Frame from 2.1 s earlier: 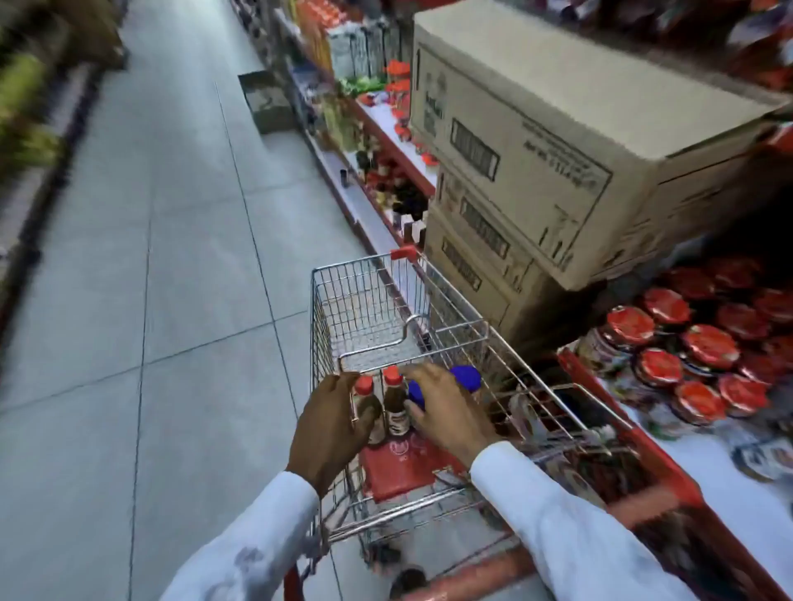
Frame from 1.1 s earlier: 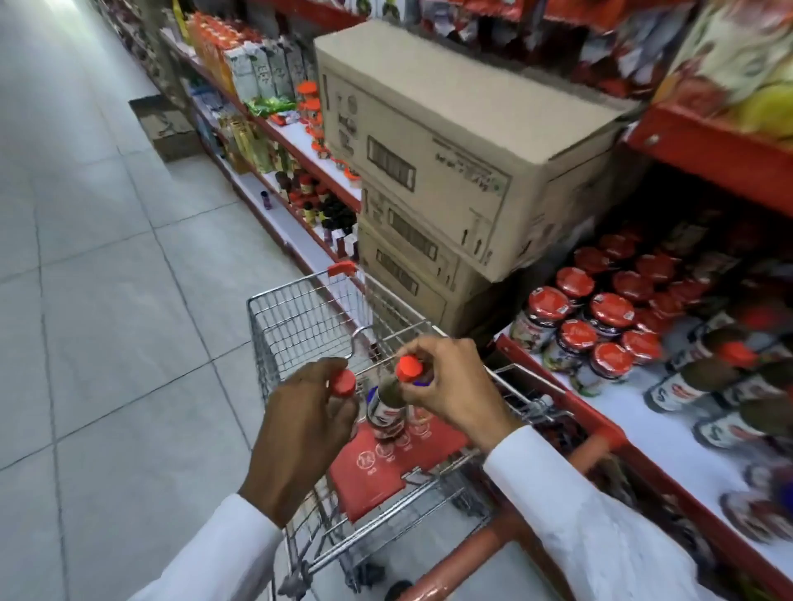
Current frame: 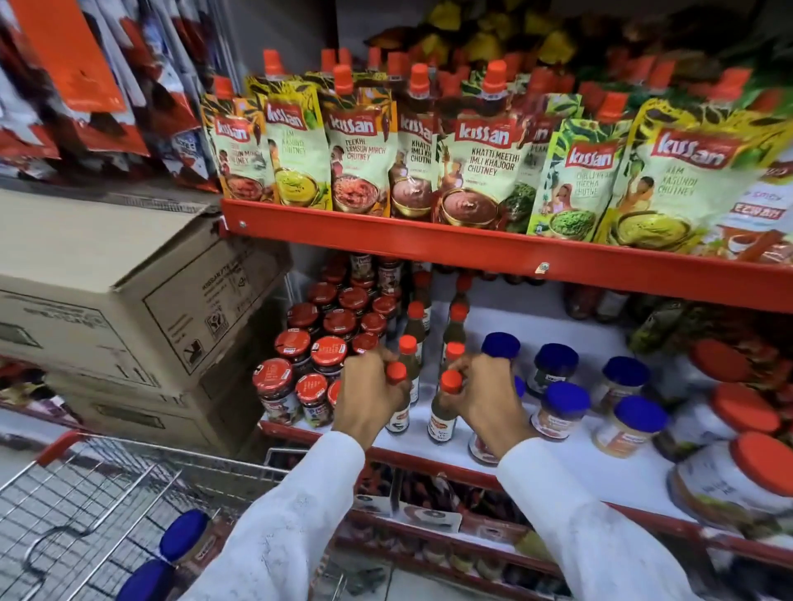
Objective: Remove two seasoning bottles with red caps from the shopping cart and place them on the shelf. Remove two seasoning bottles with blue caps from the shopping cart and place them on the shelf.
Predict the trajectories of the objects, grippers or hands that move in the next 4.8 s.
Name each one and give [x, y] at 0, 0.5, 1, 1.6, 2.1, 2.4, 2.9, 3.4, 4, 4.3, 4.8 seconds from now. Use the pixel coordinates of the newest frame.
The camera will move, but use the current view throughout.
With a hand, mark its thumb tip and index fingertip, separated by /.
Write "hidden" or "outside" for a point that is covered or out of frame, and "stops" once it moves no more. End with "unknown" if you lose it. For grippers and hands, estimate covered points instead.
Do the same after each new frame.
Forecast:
blue-capped jar with dark contents: [150, 586] [150, 586] [150, 586] [158, 588] [182, 583] [184, 596] [177, 542] [483, 457] [584, 443] [576, 442] [567, 436]
blue-capped jar with tan contents: [196, 543] [196, 543] [196, 543] [187, 543] [200, 542] [208, 548] [265, 464] [592, 440] [643, 453] [630, 459] [631, 460]
left hand: [402, 386]/[401, 372] [414, 385]/[401, 372] [298, 432]/[278, 390] outside/[121, 590] outside/[141, 570] outside/[149, 583] [169, 583]/[157, 522] [535, 503]/[512, 426] [606, 452]/[605, 419] [592, 448]/[590, 419] [552, 413]/[550, 389]
right hand: [452, 397]/[450, 391] [444, 395]/[451, 391] [348, 423]/[350, 370] [185, 548]/[163, 519] [192, 551]/[170, 519] [190, 569]/[183, 524] [237, 504]/[242, 437] [629, 475]/[595, 404] [667, 474]/[658, 437] [661, 474]/[654, 449] [611, 427]/[605, 395]

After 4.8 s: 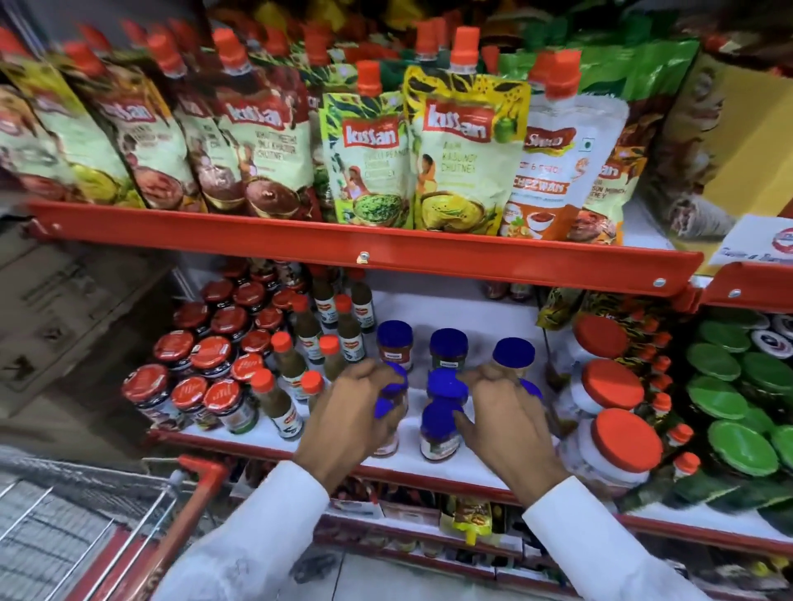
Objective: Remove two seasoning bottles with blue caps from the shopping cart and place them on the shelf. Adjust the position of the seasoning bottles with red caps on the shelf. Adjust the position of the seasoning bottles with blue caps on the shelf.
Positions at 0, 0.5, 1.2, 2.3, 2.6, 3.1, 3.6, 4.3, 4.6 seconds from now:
red-capped sauce bottle: [315, 392] [315, 392] [322, 407] stops
left hand: [399, 407]/[401, 382] [256, 390]/[252, 361] [267, 392]/[270, 363] [262, 397]/[273, 363] [262, 398]/[273, 364] [264, 398]/[274, 364] [269, 386]/[280, 351] [432, 433]/[430, 412] [438, 441]/[437, 411]
right hand: [462, 416]/[460, 384] [307, 392]/[309, 359] [301, 395]/[306, 383] [309, 406]/[301, 378] [307, 409]/[301, 377] [306, 408]/[299, 375] [328, 413]/[327, 370] [464, 427]/[462, 401] [466, 435]/[454, 410]

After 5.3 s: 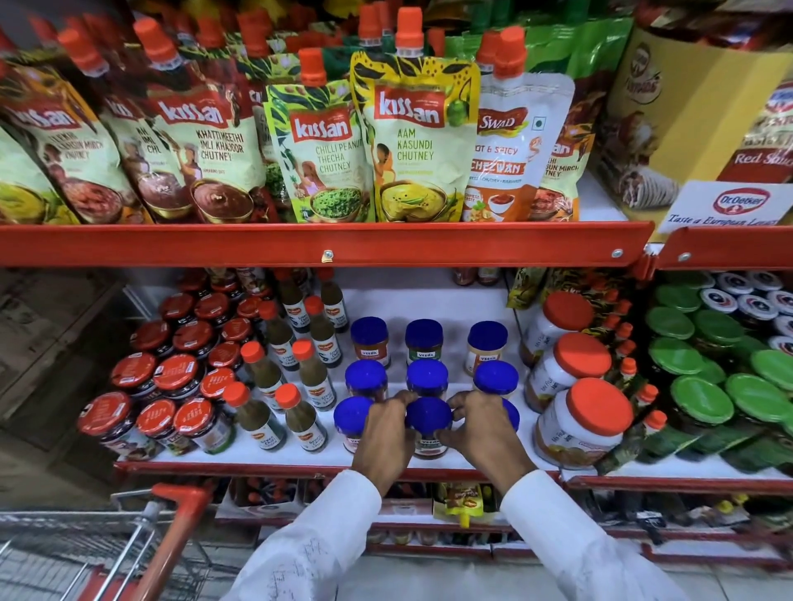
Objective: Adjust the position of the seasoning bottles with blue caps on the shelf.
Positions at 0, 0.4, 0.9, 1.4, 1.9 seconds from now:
blue-capped jar with tan contents: [508, 418] [508, 418] [488, 427] stops
left hand: [401, 435]/[422, 395] [405, 436]/[424, 395] [481, 426]/[496, 395] [498, 434]/[501, 408] [501, 436]/[502, 401]
right hand: [442, 435]/[443, 410] [445, 436]/[447, 408] [514, 437]/[520, 401] [542, 434]/[513, 401] [545, 437]/[516, 408]

